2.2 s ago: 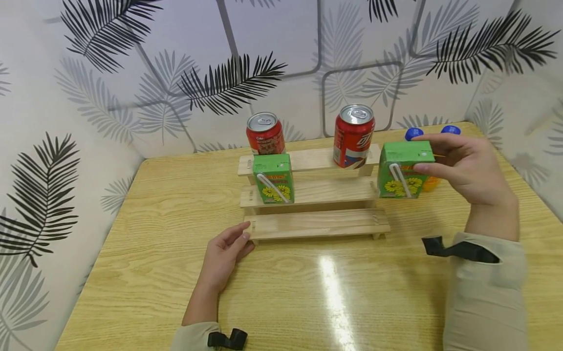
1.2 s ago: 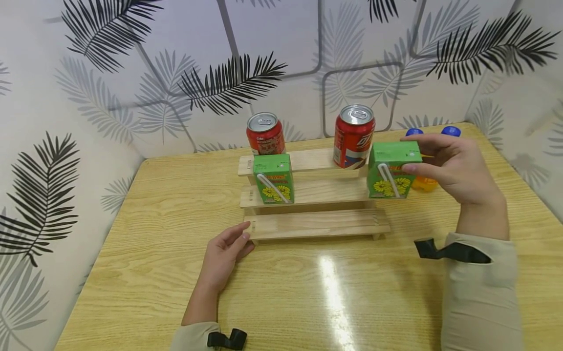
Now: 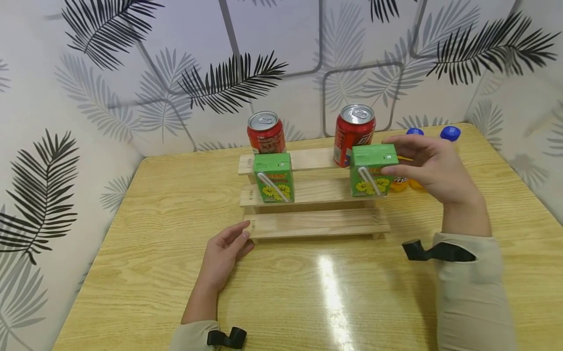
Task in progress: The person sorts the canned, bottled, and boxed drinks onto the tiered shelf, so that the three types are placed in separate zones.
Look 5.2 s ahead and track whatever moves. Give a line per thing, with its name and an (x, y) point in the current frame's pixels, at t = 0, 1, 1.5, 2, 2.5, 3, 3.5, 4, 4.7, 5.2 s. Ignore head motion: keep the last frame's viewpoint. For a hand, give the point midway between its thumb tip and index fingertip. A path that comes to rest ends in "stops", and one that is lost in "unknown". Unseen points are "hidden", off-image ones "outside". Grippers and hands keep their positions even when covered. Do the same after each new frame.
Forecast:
green juice carton with straw: (373, 171) (363, 173) (360, 172) stops
right hand: (377, 159) (368, 162) (366, 163) (365, 162) (366, 161) (369, 161) (373, 162) (380, 162) (388, 164) (392, 163)

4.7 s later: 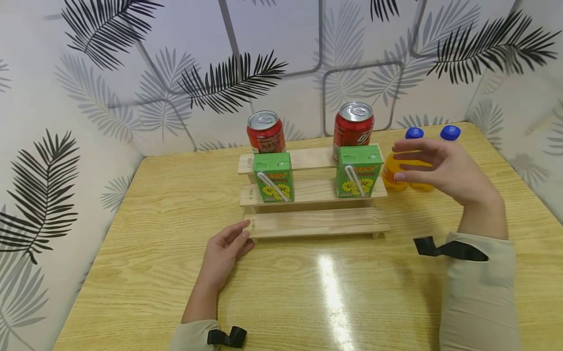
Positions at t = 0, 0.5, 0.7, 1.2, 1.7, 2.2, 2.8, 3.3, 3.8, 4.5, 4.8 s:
right hand: (388, 163) (392, 163) (393, 161) (399, 160) (403, 161) (412, 160) (420, 160) (427, 157) (434, 153) (439, 150) (442, 147)

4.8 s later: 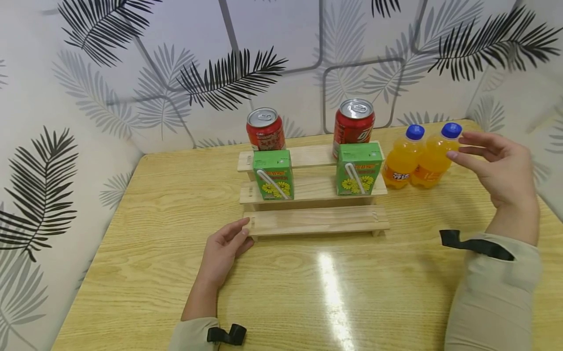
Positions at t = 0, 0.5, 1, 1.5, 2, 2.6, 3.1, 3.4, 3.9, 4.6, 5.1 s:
right hand: (442, 145) (439, 144) (437, 146) (432, 147) (429, 146) (424, 149) stops

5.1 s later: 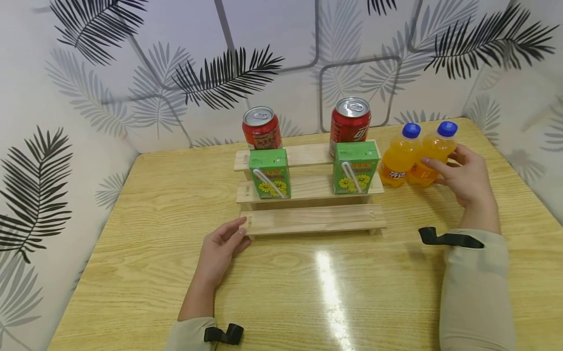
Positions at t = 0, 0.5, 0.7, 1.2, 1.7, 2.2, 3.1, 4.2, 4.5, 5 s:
orange soda bottle with blue cap: (432, 155) (432, 157) (433, 157) (436, 157) (440, 155) (443, 152) (450, 145) (452, 143) (453, 141) (447, 146)
right hand: (418, 150) (418, 151) (420, 150) (423, 150) (427, 148) (430, 144) (438, 136) stops

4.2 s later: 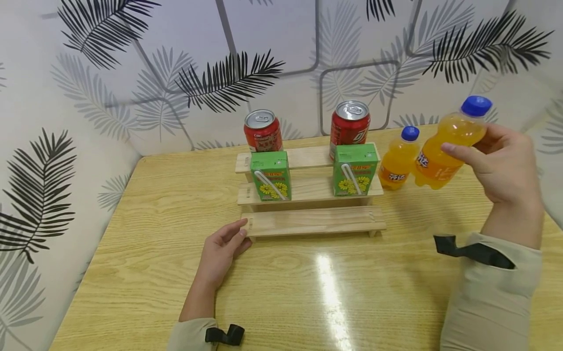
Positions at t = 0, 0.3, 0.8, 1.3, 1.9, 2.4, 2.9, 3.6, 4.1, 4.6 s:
orange soda bottle with blue cap: (450, 145) (451, 144) (445, 149) (438, 153) (429, 156) (420, 158) (409, 161) (387, 168) (366, 174) (350, 177)
right hand: (436, 136) (436, 136) (434, 137) (429, 140) (420, 143) (412, 145) (402, 152) (378, 160) (357, 165) (343, 170)

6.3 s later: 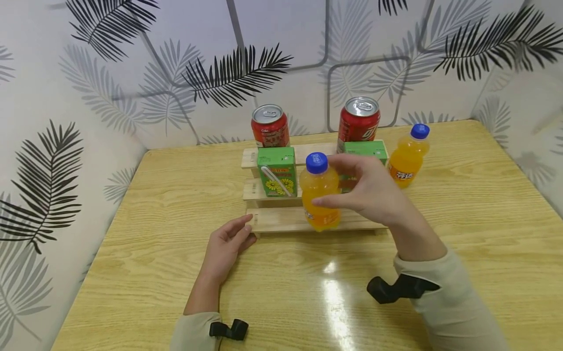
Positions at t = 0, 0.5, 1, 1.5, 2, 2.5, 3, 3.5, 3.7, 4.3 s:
orange soda bottle with blue cap: (320, 192) (310, 195) (303, 197) (293, 198) (285, 200) (276, 201) stops
right hand: (313, 183) (303, 186) (297, 188) (288, 188) (280, 190) (273, 191) (270, 190) (269, 190) (270, 190) (278, 188)

